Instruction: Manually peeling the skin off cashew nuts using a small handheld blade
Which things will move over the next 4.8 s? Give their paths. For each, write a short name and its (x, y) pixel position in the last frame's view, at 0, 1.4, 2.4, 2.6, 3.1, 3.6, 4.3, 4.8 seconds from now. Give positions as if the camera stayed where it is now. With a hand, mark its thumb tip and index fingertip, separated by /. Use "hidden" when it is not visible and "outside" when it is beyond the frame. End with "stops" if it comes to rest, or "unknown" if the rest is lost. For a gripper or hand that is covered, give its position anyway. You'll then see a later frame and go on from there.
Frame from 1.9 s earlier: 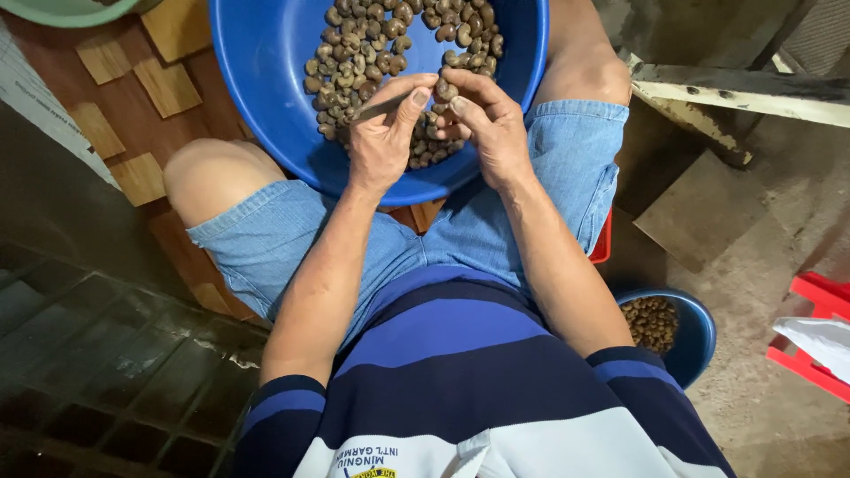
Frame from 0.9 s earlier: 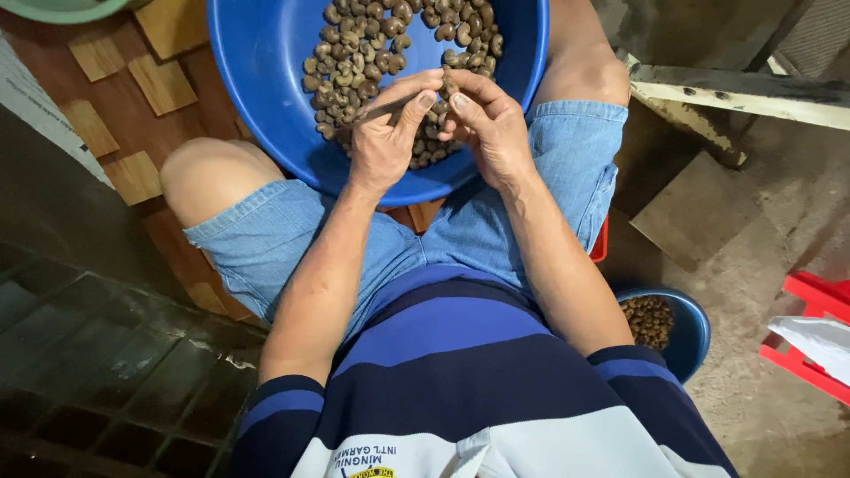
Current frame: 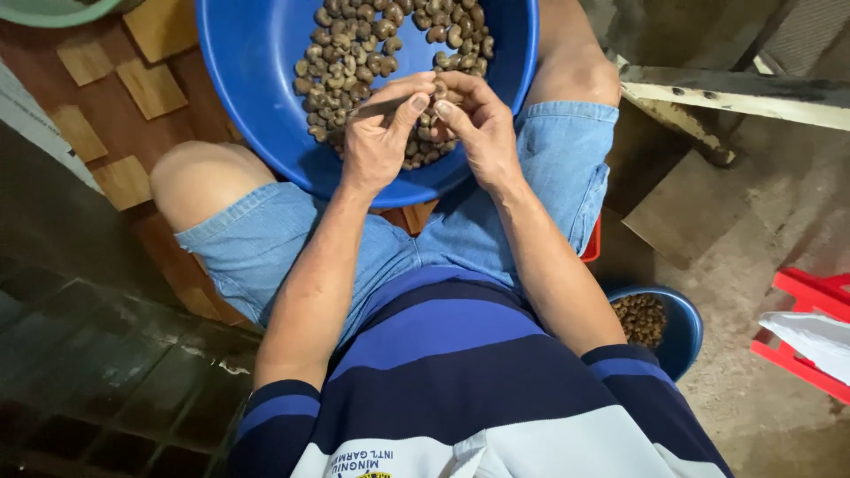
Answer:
small metal blade: (386, 106) (385, 101) (333, 83) (309, 79) (258, 81) (281, 74) (393, 112) (394, 112)
left hand: (424, 101)/(437, 85) (419, 94)/(433, 84) (357, 73)/(374, 57) (327, 65)/(345, 42) (274, 62)/(301, 35) (301, 55)/(324, 37) (425, 103)/(438, 85) (425, 104)/(438, 87)
right hand: (443, 103)/(441, 79) (438, 109)/(445, 87) (622, 167)/(633, 157) (660, 115)/(678, 95) (393, 81)/(384, 63) (384, 69)/(387, 59) (443, 106)/(447, 80) (443, 107)/(445, 85)

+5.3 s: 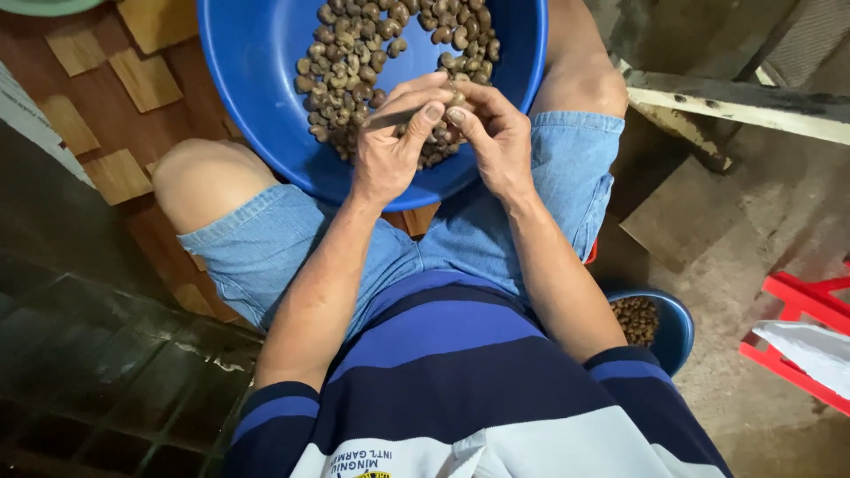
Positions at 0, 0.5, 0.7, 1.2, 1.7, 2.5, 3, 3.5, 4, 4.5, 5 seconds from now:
left hand: (438, 111)/(454, 96) (436, 107)/(452, 91) (436, 107)/(451, 93) (440, 111)/(453, 96) (439, 113)/(454, 96) (430, 103)/(441, 87) (431, 106)/(445, 89) (435, 108)/(450, 93) (435, 107)/(448, 92) (431, 104)/(443, 89) (425, 99)/(437, 80)

